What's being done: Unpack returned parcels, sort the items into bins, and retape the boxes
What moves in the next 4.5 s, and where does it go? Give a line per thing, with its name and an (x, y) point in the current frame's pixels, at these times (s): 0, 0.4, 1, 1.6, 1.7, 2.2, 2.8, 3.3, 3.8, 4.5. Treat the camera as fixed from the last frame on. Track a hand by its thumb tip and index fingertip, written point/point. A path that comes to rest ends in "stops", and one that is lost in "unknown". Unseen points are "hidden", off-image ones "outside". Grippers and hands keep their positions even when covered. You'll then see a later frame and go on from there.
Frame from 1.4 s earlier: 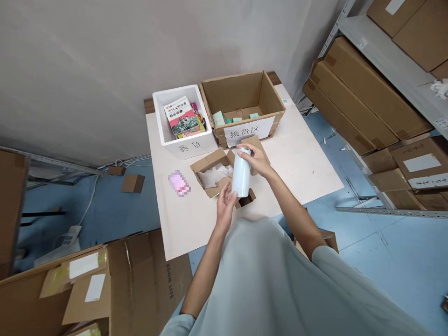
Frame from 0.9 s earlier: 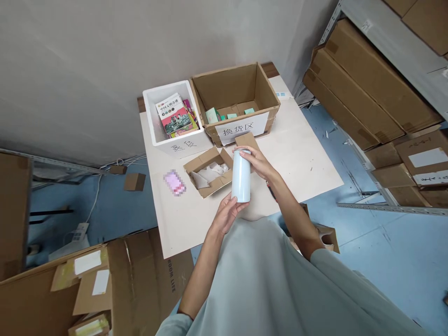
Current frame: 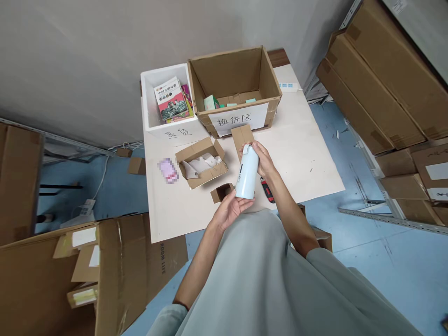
light blue thermos bottle: (247, 172) (245, 167) (239, 166) (236, 172) (234, 175) (230, 175) (223, 182) (227, 183) (237, 181) hidden
green and pink product box: (223, 193) (223, 193) (223, 193) (223, 193) (223, 193) (221, 194) (229, 194) (232, 194) (236, 187) (239, 182)
left hand: (237, 188)/(247, 189) (246, 187)/(236, 177) (231, 179)/(237, 180) (232, 189)/(234, 188) (232, 192)/(232, 189) (219, 198)/(215, 189) (231, 198)/(224, 187) (236, 192)/(228, 180) (238, 188)/(232, 176) (237, 190)/(237, 178)
right hand: (252, 141)/(245, 145) (250, 140)/(246, 142) (250, 145)/(242, 143) (245, 152)/(238, 152) (242, 156)/(237, 153) (233, 167)/(230, 152) (229, 173)/(228, 156) (230, 184)/(225, 169) (237, 185)/(232, 175) (241, 183)/(238, 174)

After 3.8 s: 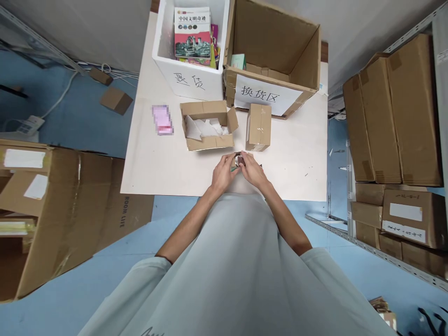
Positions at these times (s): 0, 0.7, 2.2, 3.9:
green and pink product box: (237, 166) (242, 162) (238, 132) (249, 59)
left hand: (236, 168)/(236, 154) (236, 169)/(239, 158) (237, 108)/(233, 113) (252, 64)/(254, 57)
right hand: (239, 164)/(236, 153) (243, 164)/(243, 154) (233, 161)/(241, 146) (246, 74)/(247, 75)

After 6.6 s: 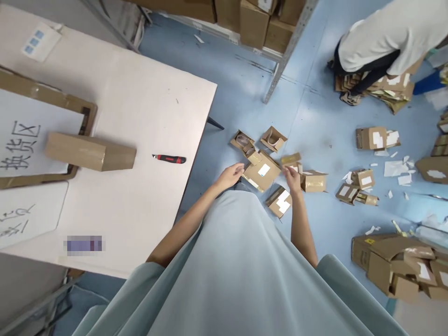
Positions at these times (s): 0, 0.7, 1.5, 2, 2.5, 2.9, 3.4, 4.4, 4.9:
small taped cardboard parcel: (91, 152) (91, 152) (91, 152) (91, 152) (87, 152) (121, 190) (136, 193) (148, 201) (134, 206)
left hand: (244, 171)/(246, 167) (144, 210)/(156, 202) (99, 242)/(120, 227) (87, 233)/(109, 221) (89, 207)/(98, 201) (124, 210)/(112, 216) (135, 215)/(132, 211) (152, 229)/(155, 221) (118, 234)/(123, 227)

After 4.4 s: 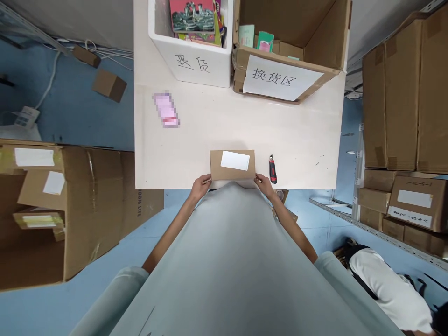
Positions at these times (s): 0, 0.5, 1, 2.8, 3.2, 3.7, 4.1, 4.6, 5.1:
small taped cardboard parcel: (232, 165) (232, 162) (231, 163) (246, 168) (231, 167) (215, 168) (232, 168) (236, 164) (234, 162)
left hand: (211, 181)/(215, 177) (212, 165)/(211, 159) (213, 178)/(212, 163) (237, 183)/(238, 175) (210, 173)/(205, 167) (194, 176)/(191, 172) (212, 173)/(209, 173) (218, 167)/(213, 164) (218, 168)/(213, 158)
right hand: (252, 177)/(250, 174) (252, 165)/(251, 165) (250, 177)/(250, 165) unknown

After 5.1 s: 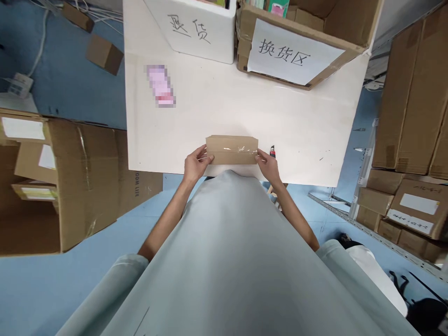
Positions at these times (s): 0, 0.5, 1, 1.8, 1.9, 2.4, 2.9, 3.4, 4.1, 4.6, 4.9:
small taped cardboard parcel: (232, 150) (232, 146) (228, 147) (219, 148) (219, 148) (218, 148) (219, 149) (221, 148) (221, 149) (219, 149) (210, 152)
red and black utility knife: (272, 153) (265, 159) (248, 151) (168, 153) (168, 154) (168, 154) (169, 151) (181, 152) (255, 146) (261, 147) (260, 141)
left hand: (213, 156)/(209, 144) (211, 154)/(209, 143) (206, 156)/(207, 146) (200, 156)/(204, 147) (200, 156)/(204, 147) (200, 156)/(204, 147) (200, 156)/(204, 147) (199, 155)/(202, 147) (200, 154)/(198, 148) (201, 153)/(195, 148) (185, 151)/(181, 148)
right hand: (258, 154)/(254, 149) (267, 159)/(270, 156) (258, 147)/(256, 147) (208, 154)/(207, 148) (207, 154)/(207, 148) (206, 154)/(209, 148) (214, 153)/(208, 147) (217, 155)/(216, 149) (262, 152)/(253, 148) (251, 150)/(244, 150) (247, 145)/(240, 144)

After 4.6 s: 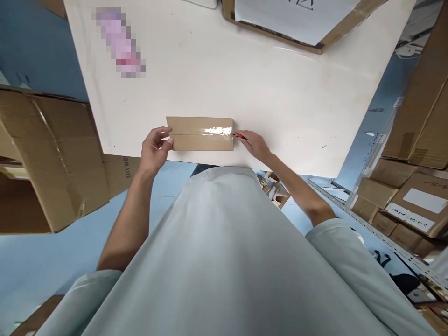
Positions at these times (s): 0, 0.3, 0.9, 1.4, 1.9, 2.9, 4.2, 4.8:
small taped cardboard parcel: (200, 133) (190, 136) (201, 132) (199, 133) (194, 132) (198, 134) (199, 127) (198, 126)
red and black utility knife: (242, 137) (239, 131) (227, 133) (205, 143) (184, 144) (183, 157) (233, 135) (225, 126)
left hand: (175, 138)/(170, 131) (157, 136)/(153, 131) (180, 137)/(181, 134) (172, 119)/(176, 116) (175, 119)/(176, 117) (173, 119)/(178, 118) (225, 134)/(225, 125) (225, 133)/(225, 125)
right hand: (238, 137)/(232, 135) (233, 130)/(227, 128) (221, 130)/(216, 125) (199, 145)/(203, 132) (179, 147)/(185, 131) (185, 178)/(190, 156) (232, 135)/(229, 124) (223, 132)/(229, 115)

